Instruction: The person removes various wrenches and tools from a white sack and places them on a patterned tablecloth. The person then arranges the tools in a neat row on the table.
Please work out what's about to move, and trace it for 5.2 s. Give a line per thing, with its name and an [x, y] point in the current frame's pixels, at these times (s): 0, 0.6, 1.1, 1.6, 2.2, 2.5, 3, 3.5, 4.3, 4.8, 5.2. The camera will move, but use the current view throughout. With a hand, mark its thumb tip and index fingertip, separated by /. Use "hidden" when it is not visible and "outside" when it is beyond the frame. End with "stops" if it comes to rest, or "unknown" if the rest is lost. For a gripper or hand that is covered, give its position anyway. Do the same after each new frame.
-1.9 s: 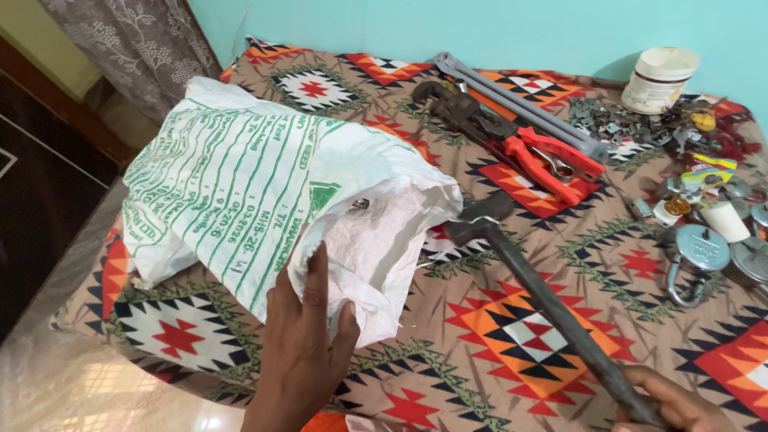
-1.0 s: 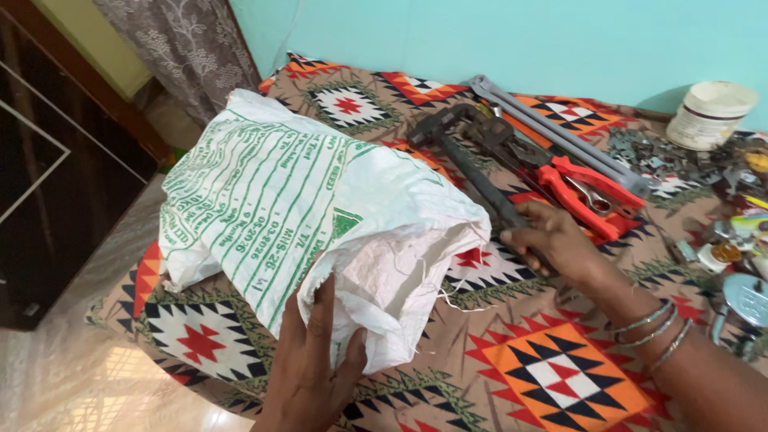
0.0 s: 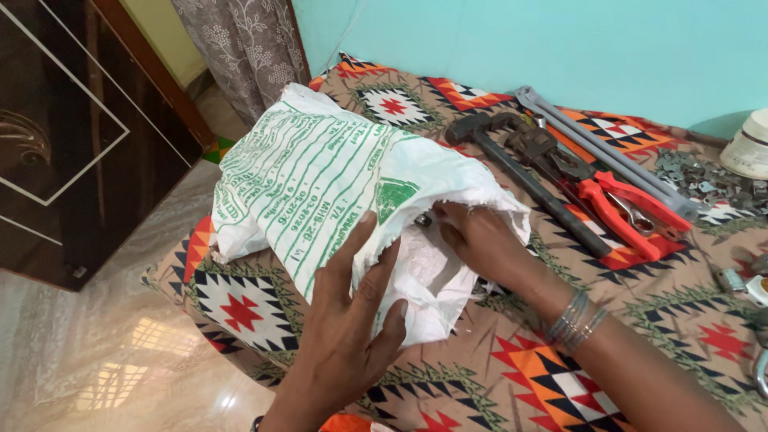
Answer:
white woven sack with green print: [362, 202] [351, 199] [365, 204] [377, 209] [365, 211] [358, 207] [365, 203] [358, 199] [354, 199] [369, 210] [370, 212]
large steel ring spanner: hidden hidden [509, 285] [669, 398] [582, 203] [569, 189] [574, 197] stops
silver ring spanner: hidden hidden hidden hidden hidden hidden hidden hidden [454, 237] [644, 352] [668, 259]
left hand: [399, 309]/[395, 243] [382, 307]/[370, 246] [395, 308]/[382, 247] [370, 301]/[341, 236] [373, 311]/[352, 248] [359, 314]/[376, 254] [331, 290]/[323, 222] [338, 314]/[353, 249] [339, 306]/[339, 245] [368, 297]/[350, 220] [366, 297]/[345, 218]
right hand: [441, 228]/[437, 211] [426, 212]/[425, 204] [571, 350]/[565, 307] outside [609, 262]/[608, 223] [609, 241]/[607, 214] [547, 290]/[537, 273] [410, 225]/[399, 205] [465, 257]/[441, 225] [724, 402]/[715, 356] [694, 321]/[698, 281]

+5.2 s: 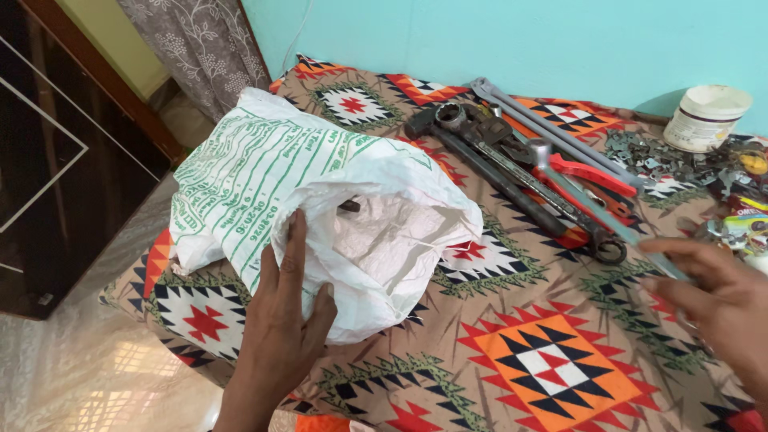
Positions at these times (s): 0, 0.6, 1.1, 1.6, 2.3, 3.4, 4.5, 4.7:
white woven sack with green print: [324, 206] [319, 206] [318, 199] [306, 200] [295, 198] [324, 211] [306, 200] [302, 199]
silver ring spanner: [618, 230] [482, 192] [469, 191] stops
dark ring spanner: hidden hidden hidden hidden hidden [621, 246] [512, 178] [512, 178]
left hand: [328, 289]/[299, 213] [319, 296]/[288, 222] [320, 289]/[279, 219] [314, 304]/[299, 240] [318, 307]/[309, 246] [326, 305]/[284, 239] [281, 304]/[256, 221] [293, 320]/[289, 239]
right hand: [645, 286]/[647, 249] [509, 226]/[503, 202] [441, 273]/[432, 260] [358, 219]/[363, 214] [357, 212]/[377, 216] [696, 343]/[680, 297] [438, 274]/[419, 250] [368, 227]/[364, 215]

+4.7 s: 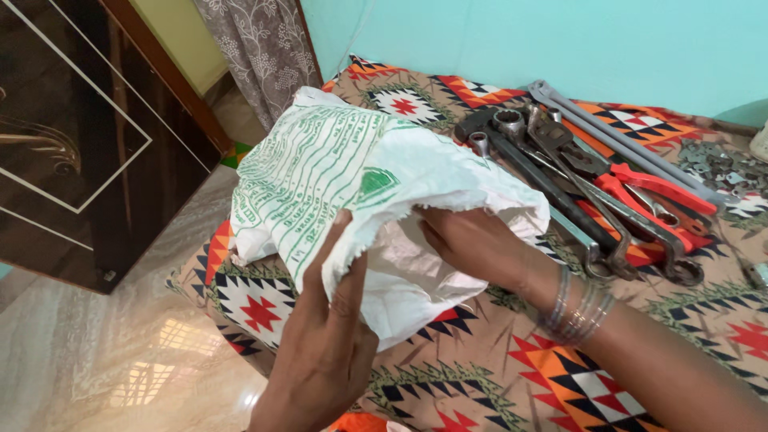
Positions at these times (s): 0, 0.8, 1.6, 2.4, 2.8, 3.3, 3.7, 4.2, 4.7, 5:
white woven sack with green print: [374, 202] [367, 206] [371, 220] [370, 227] [364, 212] [348, 200] [350, 206] [362, 210] [371, 215] [332, 232]
dark pointed chisel: hidden hidden [554, 365] [551, 217] [539, 237] hidden hidden hidden hidden [513, 202]
black-handled tool with metal socket: hidden hidden hidden hidden hidden hidden hidden hidden [490, 323] [664, 264]
left hand: [356, 323]/[366, 243] [382, 333]/[390, 273] [335, 337]/[304, 261] [321, 336]/[325, 279] [326, 305]/[325, 240] [332, 302]/[337, 266] [332, 309]/[332, 275] [342, 314]/[352, 279] [339, 323]/[342, 280] [262, 331]/[225, 267]
right hand: [424, 230]/[418, 218] [421, 224]/[435, 228] [636, 360]/[601, 350] [545, 229]/[541, 205] [549, 231]/[552, 217] [421, 232]/[420, 218] [414, 232]/[416, 224] [410, 234]/[410, 231] [560, 340]/[529, 331] [715, 312]/[681, 286]

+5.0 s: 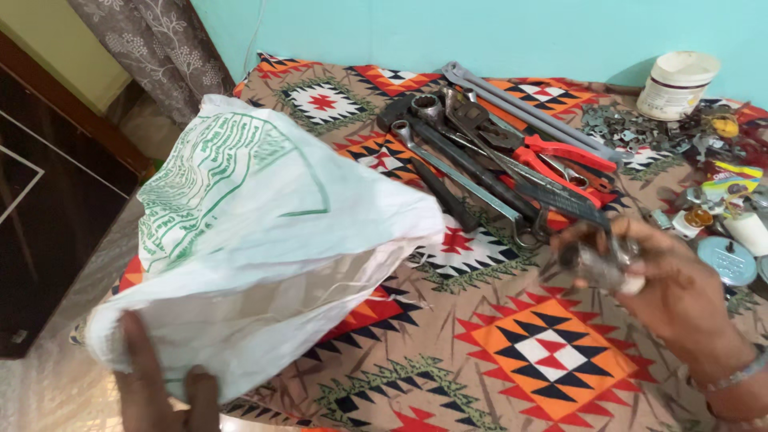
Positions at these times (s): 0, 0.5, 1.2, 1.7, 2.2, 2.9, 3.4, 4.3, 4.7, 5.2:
white woven sack with green print: [258, 252] [255, 250] [282, 229] [275, 225] [280, 229] [295, 231] [265, 248] [281, 223] [276, 219] [283, 222]
black-handled tool with metal socket: [582, 228] [471, 186] [467, 194] [469, 200] stops
shiny steel ring spanner: hidden hidden hidden hidden hidden [504, 287] [564, 213] [481, 193] stops
shiny open-ended wrench: hidden hidden hidden hidden hidden hidden hidden [276, 236] [311, 238] [343, 240]
left hand: [193, 376]/[131, 316] [179, 378]/[106, 319] [251, 339]/[212, 278] [268, 344]/[260, 295] [263, 337]/[251, 292] [275, 344]/[250, 280] [201, 361]/[134, 300] [246, 322]/[203, 256] [252, 342]/[238, 274] [261, 343]/[247, 275]
right hand: [625, 267]/[595, 248] [486, 212]/[490, 188] [487, 221]/[471, 207] [371, 239]/[352, 223] [347, 234]/[342, 228] [598, 326]/[562, 292] [656, 273]/[631, 238] [473, 266]/[460, 245] [331, 247]/[319, 237] [371, 261]/[366, 249]

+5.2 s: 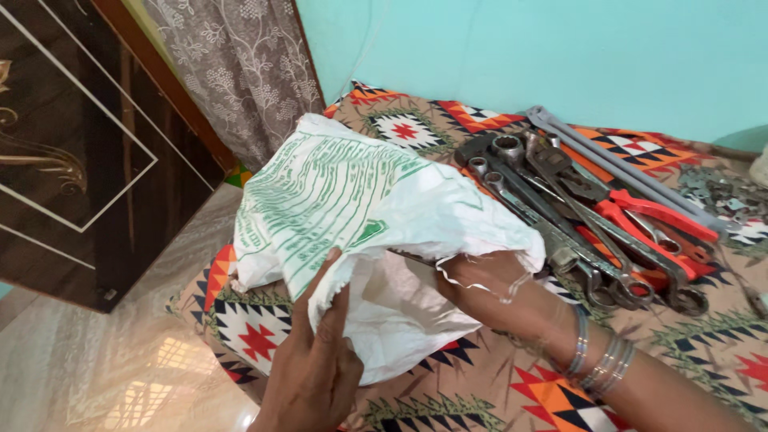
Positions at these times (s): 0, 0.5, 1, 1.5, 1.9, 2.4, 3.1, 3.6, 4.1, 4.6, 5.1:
white woven sack with green print: [374, 234] [385, 239] [402, 246] [397, 232] [375, 214] [371, 207] [375, 212] [407, 242] [407, 242] [371, 235] [379, 226]
shiny open-ended wrench: [426, 260] [675, 183] [554, 185] [534, 192] stops
small ring spanner: hidden hidden hidden hidden hidden hidden hidden [459, 238] [645, 135] [579, 176] hidden
left hand: [342, 346]/[345, 279] [356, 341]/[334, 273] [367, 344]/[366, 288] [477, 315]/[477, 306] [403, 197]/[401, 190] [397, 194]/[399, 182] [395, 204]/[395, 192] [449, 238]/[439, 229] [475, 248]/[470, 242] [351, 271]/[347, 264] [337, 260]/[334, 251]
right hand: [448, 285]/[444, 272] [712, 220]/[702, 179] [571, 205]/[575, 189] [568, 265]/[556, 258] [495, 254]/[482, 199] [493, 258]/[481, 225] [495, 262]/[481, 230] [518, 267]/[505, 223] [648, 174]/[637, 161] [586, 197]/[577, 176] [508, 247]/[506, 184]

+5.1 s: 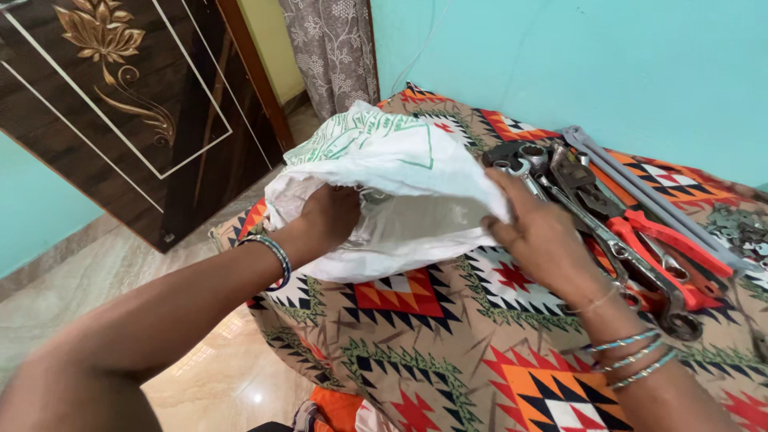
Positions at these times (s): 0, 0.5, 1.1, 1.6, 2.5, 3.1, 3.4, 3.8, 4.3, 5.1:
white woven sack with green print: [384, 192] [375, 207] [349, 206] [361, 203] [349, 174] [323, 185] [318, 191] [320, 191] [314, 194] [333, 192]
left hand: [348, 223]/[347, 216] [340, 241]/[340, 234] [358, 192]/[358, 187] [352, 221]/[366, 207] [328, 178]/[361, 147] [278, 212]/[288, 205] [284, 209]/[301, 202] [302, 215]/[320, 202] [322, 194]/[334, 183] [357, 192]/[363, 188]
right hand: [487, 224]/[496, 170] [503, 221]/[505, 156] [473, 236]/[470, 181] [442, 275]/[432, 225] [406, 236]/[388, 214] [365, 226]/[359, 220] [358, 234]/[345, 217] [359, 219]/[358, 204] [337, 211]/[334, 183] [475, 239]/[459, 210]

